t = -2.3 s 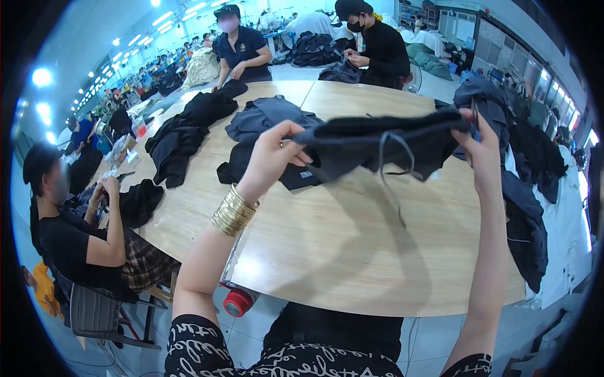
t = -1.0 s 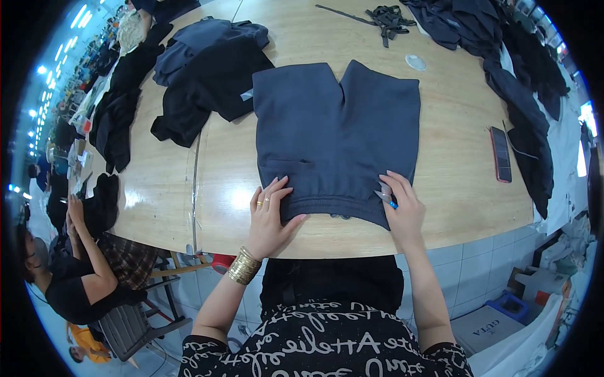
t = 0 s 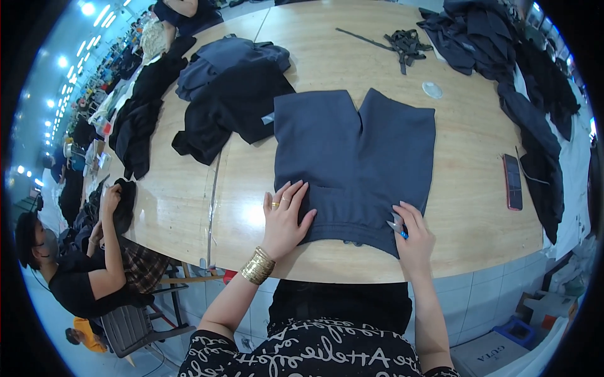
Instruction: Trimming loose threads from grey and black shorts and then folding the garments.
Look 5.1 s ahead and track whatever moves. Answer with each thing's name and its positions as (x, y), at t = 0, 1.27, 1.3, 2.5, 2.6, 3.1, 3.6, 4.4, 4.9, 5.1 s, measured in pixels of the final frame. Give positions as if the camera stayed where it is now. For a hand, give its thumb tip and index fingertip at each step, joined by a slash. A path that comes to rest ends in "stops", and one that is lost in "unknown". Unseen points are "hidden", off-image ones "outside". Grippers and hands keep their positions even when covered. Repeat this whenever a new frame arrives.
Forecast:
grey drawstring shorts: (355, 170) (347, 180) (344, 181) (337, 190) (340, 183) stops
blue-handled thread snips: (399, 230) (421, 129) (413, 146) (365, 220) (349, 205) (353, 209) (371, 244) (367, 230) (366, 227) (364, 226)
left hand: (312, 210)/(306, 186) (275, 218)/(265, 196) (271, 220)/(261, 198) (272, 208)/(264, 190) (306, 205)/(300, 185) (330, 199)/(330, 175) (329, 197)/(332, 186) (338, 216)/(338, 200) stops
right hand: (402, 228)/(398, 209) (410, 140)/(414, 135) (396, 149)/(400, 141) (359, 218)/(359, 203) (349, 207)/(351, 193) (352, 212)/(356, 204) (365, 228)/(364, 223) (357, 228)/(349, 239) (354, 227)/(348, 240) (354, 223)/(347, 237)

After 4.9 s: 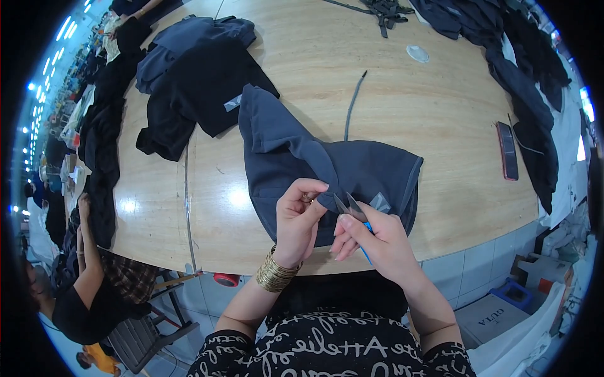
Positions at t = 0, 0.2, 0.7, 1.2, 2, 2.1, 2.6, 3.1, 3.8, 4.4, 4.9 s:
grey drawstring shorts: (321, 165) (321, 165) (323, 164) (326, 165) (323, 167) (323, 168) (327, 167) (332, 203) (338, 205) (341, 204) (345, 204)
blue-handled thread snips: (358, 215) (356, 213) (380, 207) (373, 197) (361, 199) (361, 199) (368, 221) (403, 172) (419, 179) (419, 198) (442, 214)
left hand: (324, 204)/(321, 188) (325, 205)/(322, 189) (322, 204)/(320, 185) (323, 204)/(322, 185) (323, 203)/(324, 186) (324, 203)/(324, 186) (323, 199)/(324, 183) (326, 194)/(329, 198) (310, 182)/(321, 186) (367, 243)/(379, 270) (342, 222)/(359, 213)
right hand: (345, 217)/(339, 230) (344, 213)/(337, 228) (345, 200)/(349, 189) (348, 196)/(364, 182) (352, 202)/(367, 190) (352, 202)/(367, 190) (341, 214)/(355, 192) (380, 176)/(376, 184) (395, 190)/(398, 193) (395, 192)/(387, 191) (420, 200)/(420, 195)

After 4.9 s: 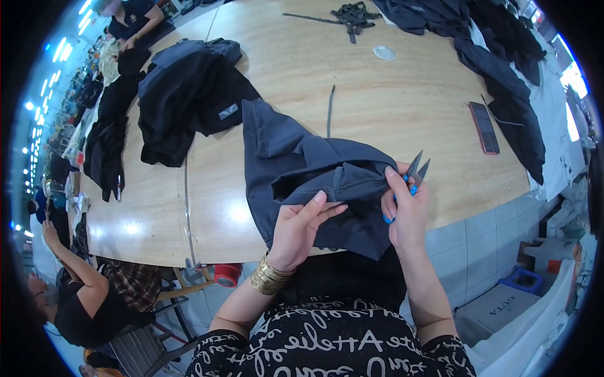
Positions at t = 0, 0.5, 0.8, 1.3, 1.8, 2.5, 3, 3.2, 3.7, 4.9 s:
grey drawstring shorts: (316, 177) (305, 175) (303, 175) (296, 174) (309, 178) stops
blue-handled thread snips: (412, 181) (404, 185) (400, 177) (397, 190) (388, 205) (384, 183) (372, 203) (365, 202) (360, 202) (371, 192)
left hand: (317, 195)/(332, 187) (327, 193)/(337, 192) (325, 194)/(335, 191) (304, 184)/(309, 183) (314, 193)/(320, 189) (321, 201)/(324, 191) (329, 203)/(323, 190) stops
right hand: (388, 170)/(388, 167) (383, 181)/(388, 181) (379, 178)/(383, 175) (375, 188)/(383, 189) (361, 203)/(363, 192) (355, 187)/(357, 187) (357, 216)/(371, 195) (353, 211)/(368, 191) (350, 210)/(364, 191) (358, 199)/(372, 188)

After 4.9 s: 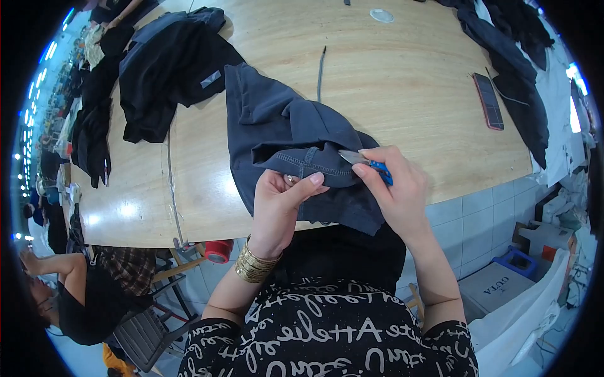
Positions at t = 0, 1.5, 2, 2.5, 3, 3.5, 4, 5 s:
grey drawstring shorts: (300, 146) (334, 137) (381, 126) (377, 154) stops
blue-handled thread snips: (367, 163) (433, 137) (396, 144) (400, 147) (404, 147) (393, 182) (383, 181) (387, 172)
left hand: (317, 175)/(313, 162) (282, 123)/(282, 138) (335, 154)/(335, 123) (333, 158)/(340, 160) (333, 151)/(347, 159) (355, 158)/(359, 167) (363, 160)/(367, 169) (360, 160)/(364, 167)
right hand: (352, 170)/(368, 158) (415, 124)/(414, 114) (372, 162)/(365, 152) (379, 160)/(378, 161) (384, 151)/(380, 158) (378, 194)/(393, 160) (381, 188)/(390, 168) (384, 180)/(396, 165)

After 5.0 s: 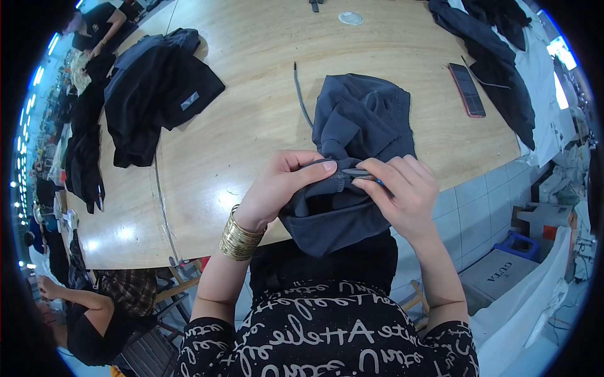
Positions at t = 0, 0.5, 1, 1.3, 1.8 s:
blue-handled thread snips: (361, 174) (353, 181) (366, 172) (362, 114) (334, 191)
left hand: (332, 165)/(338, 171) (331, 167)/(338, 173) (324, 171)/(325, 180) (254, 167)/(258, 163) (301, 177)/(320, 215)
right hand: (359, 182)/(368, 166) (354, 187)/(360, 171) (340, 180)/(349, 165) (342, 124)/(356, 124) (334, 197)/(331, 184)

